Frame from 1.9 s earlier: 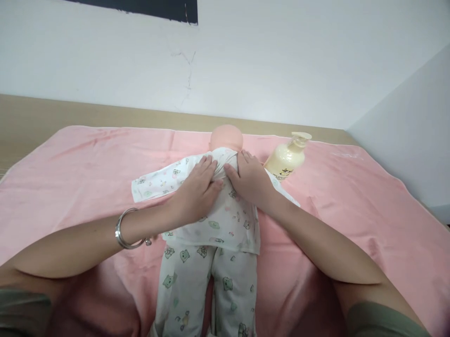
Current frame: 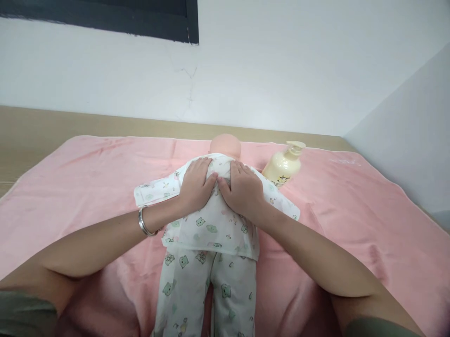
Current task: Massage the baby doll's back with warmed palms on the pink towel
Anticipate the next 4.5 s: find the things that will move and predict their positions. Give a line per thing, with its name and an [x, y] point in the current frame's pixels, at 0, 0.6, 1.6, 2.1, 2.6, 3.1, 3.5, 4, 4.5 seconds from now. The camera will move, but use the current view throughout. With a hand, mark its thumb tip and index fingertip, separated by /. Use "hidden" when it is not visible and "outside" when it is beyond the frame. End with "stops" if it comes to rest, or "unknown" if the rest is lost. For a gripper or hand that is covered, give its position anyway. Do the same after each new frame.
left hand: [214, 170]/[212, 159] [215, 169]/[216, 171] [218, 180]/[215, 165] [222, 185]/[217, 167] [217, 178]/[216, 169] [211, 166]/[213, 161] [212, 169]/[214, 164] [214, 167]/[213, 170] [214, 172]/[217, 168]
right hand: [220, 175]/[228, 165] [223, 174]/[226, 173] [226, 172]/[233, 164] [225, 169]/[234, 160] [227, 174]/[225, 168] [221, 181]/[225, 163] [223, 175]/[232, 158] [217, 186]/[223, 167] [218, 180]/[226, 162]

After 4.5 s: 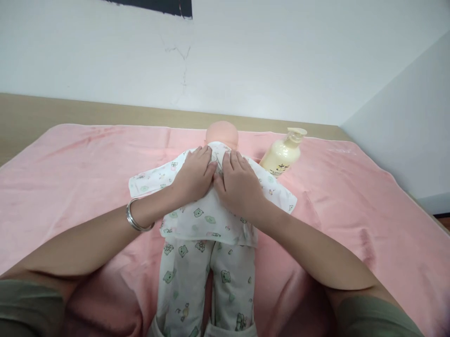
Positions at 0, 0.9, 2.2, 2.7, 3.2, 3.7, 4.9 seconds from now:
right hand: [218, 169]/[226, 151] [227, 161]/[228, 149] [216, 168]/[219, 149] [223, 161]/[224, 145] [216, 174]/[217, 156] stops

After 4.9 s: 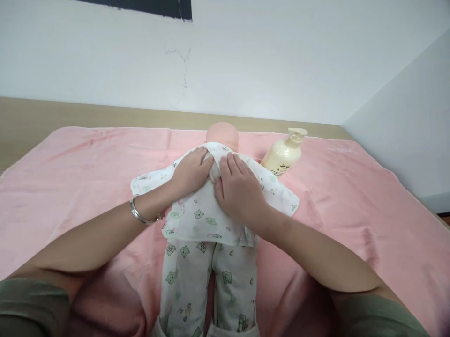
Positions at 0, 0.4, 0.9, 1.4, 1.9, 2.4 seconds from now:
left hand: [210, 155]/[213, 159] [217, 169]/[219, 154] [211, 164]/[213, 150] [212, 166]/[215, 152] [206, 147]/[204, 132] [263, 102]/[280, 116]
right hand: [217, 176]/[220, 156] [224, 161]/[224, 149] [222, 166]/[217, 149] [227, 163]/[221, 139] [244, 151]/[228, 132] [283, 121]/[274, 128]

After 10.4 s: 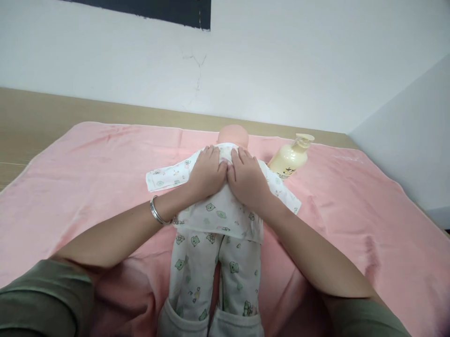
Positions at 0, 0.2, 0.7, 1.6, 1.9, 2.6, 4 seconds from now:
left hand: [223, 158]/[223, 154] [222, 154]/[223, 159] [224, 166]/[228, 166] [223, 161]/[224, 164] [225, 165]/[223, 166] [221, 158]/[220, 164] [222, 158]/[225, 158]
right hand: [229, 167]/[230, 151] [225, 174]/[225, 157] [232, 170]/[233, 157] [232, 171]/[229, 160] [232, 167]/[231, 151] [233, 168]/[233, 166] [229, 169]/[224, 149]

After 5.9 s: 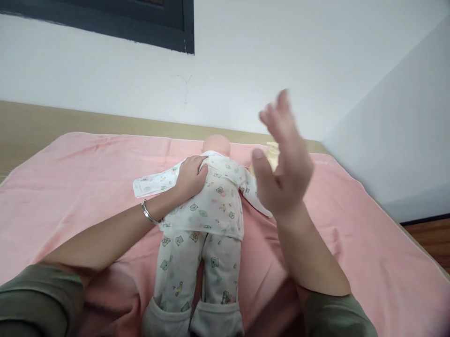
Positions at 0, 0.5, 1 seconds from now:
left hand: [205, 163]/[209, 161] [250, 151]/[245, 136] [258, 117]/[281, 125]
right hand: [261, 151]/[263, 102] [303, 121]/[308, 94] [259, 132]/[252, 136]

